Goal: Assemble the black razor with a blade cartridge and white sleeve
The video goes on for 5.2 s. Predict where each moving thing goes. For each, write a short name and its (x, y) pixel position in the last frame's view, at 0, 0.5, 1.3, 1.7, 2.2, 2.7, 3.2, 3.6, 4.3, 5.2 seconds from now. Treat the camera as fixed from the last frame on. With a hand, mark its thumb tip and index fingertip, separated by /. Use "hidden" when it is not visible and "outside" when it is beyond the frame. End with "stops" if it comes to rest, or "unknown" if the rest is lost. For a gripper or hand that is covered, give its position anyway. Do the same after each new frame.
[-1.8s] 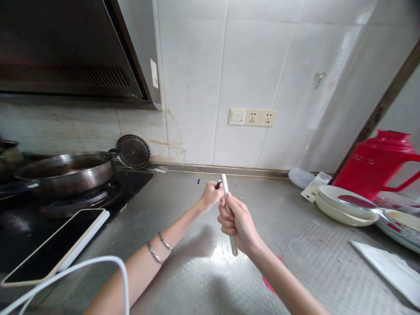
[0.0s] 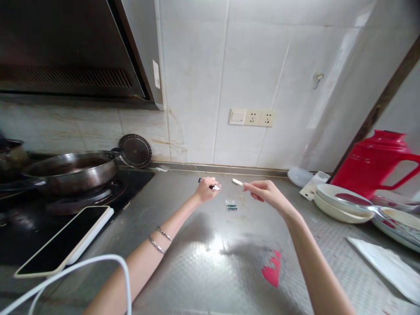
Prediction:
black razor handle: (212, 186) (207, 188) (210, 186) (216, 191) (219, 192) (219, 193) (220, 190) (218, 188) (216, 185) (213, 183)
white toothbrush: (248, 186) (227, 190) (228, 187) (240, 176) (238, 177) (235, 179) (236, 177) (239, 175) stops
left hand: (221, 187)/(212, 193) (217, 183)/(207, 194) (219, 181)/(209, 193) (228, 192)/(220, 193) (232, 192)/(222, 193) (229, 194)/(222, 194) (231, 195)/(224, 193) (229, 191)/(221, 190) (227, 188)/(219, 187) (223, 185)/(215, 184)
right hand: (246, 185)/(245, 194) (225, 192)/(236, 198) (225, 189)/(236, 196) (230, 176)/(245, 185) (231, 177)/(241, 186) (229, 179)/(240, 187) (229, 177)/(239, 186) (233, 175)/(241, 184) (233, 175)/(241, 184) (236, 172)/(248, 181)

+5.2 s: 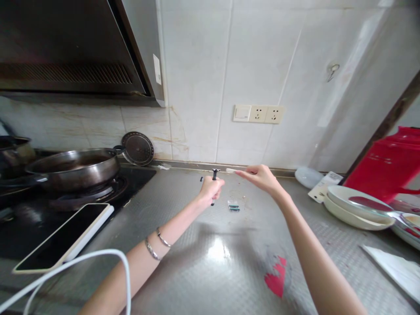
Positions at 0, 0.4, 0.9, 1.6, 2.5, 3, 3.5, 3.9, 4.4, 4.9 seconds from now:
black razor handle: (214, 183) (209, 176) (210, 174) (212, 177) (218, 191) (217, 188) (213, 185) (212, 184) (214, 187) (226, 193)
white toothbrush: (244, 173) (249, 163) (234, 206) (227, 224) stops
green and black blade cartridge: (234, 206) (234, 206) hidden hidden (234, 206) (233, 204) (230, 188) (229, 186) (233, 181) (230, 180)
left hand: (225, 185)/(216, 184) (222, 178)/(211, 178) (223, 176)/(212, 177) (223, 180)/(215, 182) (230, 193)/(220, 196) (230, 191)/(218, 193) (228, 185)/(223, 189) (226, 184)/(224, 187) (220, 185)/(221, 184) (234, 200)/(233, 198)
right hand: (238, 171)/(251, 181) (246, 166)/(244, 167) (232, 196)/(236, 206) (231, 199)/(235, 206) (237, 206)/(234, 207) (237, 204)/(235, 206) (233, 189)/(229, 190) (234, 188)/(230, 186) (239, 184)/(236, 182) (238, 183)/(234, 181)

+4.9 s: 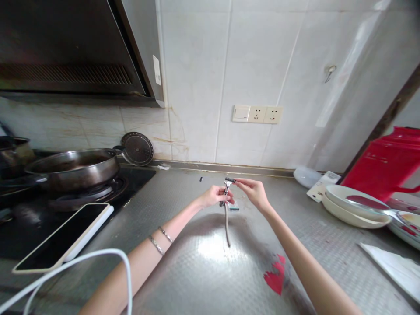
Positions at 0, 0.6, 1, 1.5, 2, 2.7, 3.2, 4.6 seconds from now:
black razor handle: (225, 192) (225, 194) (225, 195) (226, 197) (219, 190) (218, 190) (219, 206) (217, 214)
green and black blade cartridge: (230, 179) (227, 181) (226, 183) (228, 185) (218, 174) (218, 176) (216, 197) (216, 200)
left hand: (233, 199)/(232, 197) (232, 201)/(233, 199) (232, 202)/(232, 201) (232, 202)/(233, 203) (229, 189)/(225, 188) (229, 191)/(217, 193) (211, 186)/(204, 194) (202, 180)/(200, 179)
right hand: (237, 183)/(233, 181) (235, 184)/(231, 182) (234, 187)/(230, 185) (235, 188)/(231, 186) (236, 183)/(234, 183) (217, 203)/(222, 212) (220, 213)/(225, 219) (243, 191)/(241, 199)

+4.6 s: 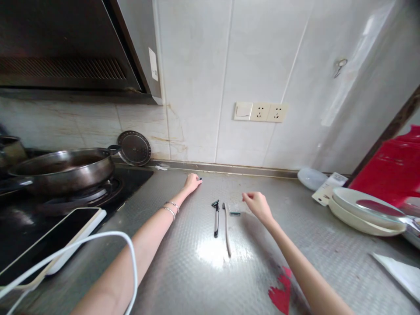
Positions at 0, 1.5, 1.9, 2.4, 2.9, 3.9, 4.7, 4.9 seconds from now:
black razor handle: (217, 220) (217, 220) (217, 220) (217, 220) (217, 220) (248, 211) (286, 226) (286, 227)
white toothbrush: (226, 229) (226, 229) (226, 229) (226, 229) (226, 229) (226, 229) (228, 221) (243, 216)
green and black blade cartridge: (215, 204) (215, 204) (215, 204) (215, 204) (215, 204) (240, 196) (275, 211) (274, 210)
dark blade cartridge: (200, 179) (230, 201) (236, 208) stops
left hand: (202, 182)/(199, 180) (222, 193)/(219, 199) (219, 193)/(218, 198) (219, 194)/(218, 199) (217, 190)/(216, 195) (215, 221)/(207, 228) (229, 227)/(225, 232) (241, 226)/(236, 229)
right hand: (244, 195)/(243, 203) (236, 203)/(234, 203) (242, 209)/(240, 209) (240, 209)/(239, 209) (237, 200)/(240, 206) (249, 214)/(253, 223) (276, 219)/(280, 225) (255, 212)/(258, 223)

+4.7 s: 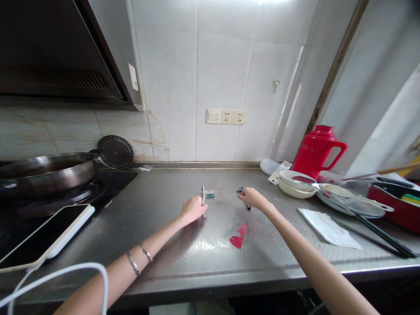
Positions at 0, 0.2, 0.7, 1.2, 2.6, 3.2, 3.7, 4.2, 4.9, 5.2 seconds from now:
white toothbrush: (203, 200) (213, 194) (244, 190) (256, 203) stops
dark blade cartridge: (210, 194) (210, 194) (210, 194) (210, 194) (236, 197) (261, 200) stops
clear plastic cartridge case: (210, 194) (210, 194) (210, 194) (210, 194) (236, 197) (261, 200) stops
left hand: (205, 206)/(202, 210) (213, 202)/(210, 206) (224, 201)/(220, 200) (210, 198)/(209, 189) (215, 202)/(214, 191) (170, 188)/(171, 189) (170, 187)/(171, 195) (175, 197)/(174, 202) stops
right hand: (238, 196)/(242, 200) (222, 191)/(226, 199) (241, 187)/(243, 195) (252, 199)/(256, 204) (242, 204)/(236, 193) (268, 206)/(260, 197) (238, 188)/(243, 191) (211, 197)/(214, 203) stops

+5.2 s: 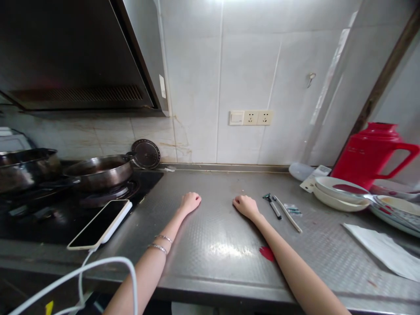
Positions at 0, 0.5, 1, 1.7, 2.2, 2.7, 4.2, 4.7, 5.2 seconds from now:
black razor handle: (274, 208) (274, 208) (274, 208) (250, 193) (225, 196) (217, 195) (208, 197) (211, 199) (211, 199)
white toothbrush: (287, 214) (287, 214) (287, 214) (287, 214) (287, 214) (287, 214) (286, 212) (239, 205) (223, 203)
green and black blade cartridge: (266, 197) (266, 197) (266, 196) (246, 181) (221, 184) (215, 184) (207, 189) stops
left hand: (199, 197)/(198, 203) (200, 197)/(198, 203) (200, 197)/(198, 203) (211, 198)/(208, 205) (229, 209)/(223, 213) (217, 205)/(215, 210) (210, 204)/(207, 206) (212, 205)/(210, 208) (214, 207)/(210, 209)
right hand: (235, 200)/(237, 207) (264, 197)/(266, 200) (275, 206)/(276, 205) (249, 192)/(250, 196) (223, 195)/(225, 198) (225, 194)/(224, 200) (287, 216)/(290, 222) (240, 207)/(242, 213) (222, 206)/(225, 210)

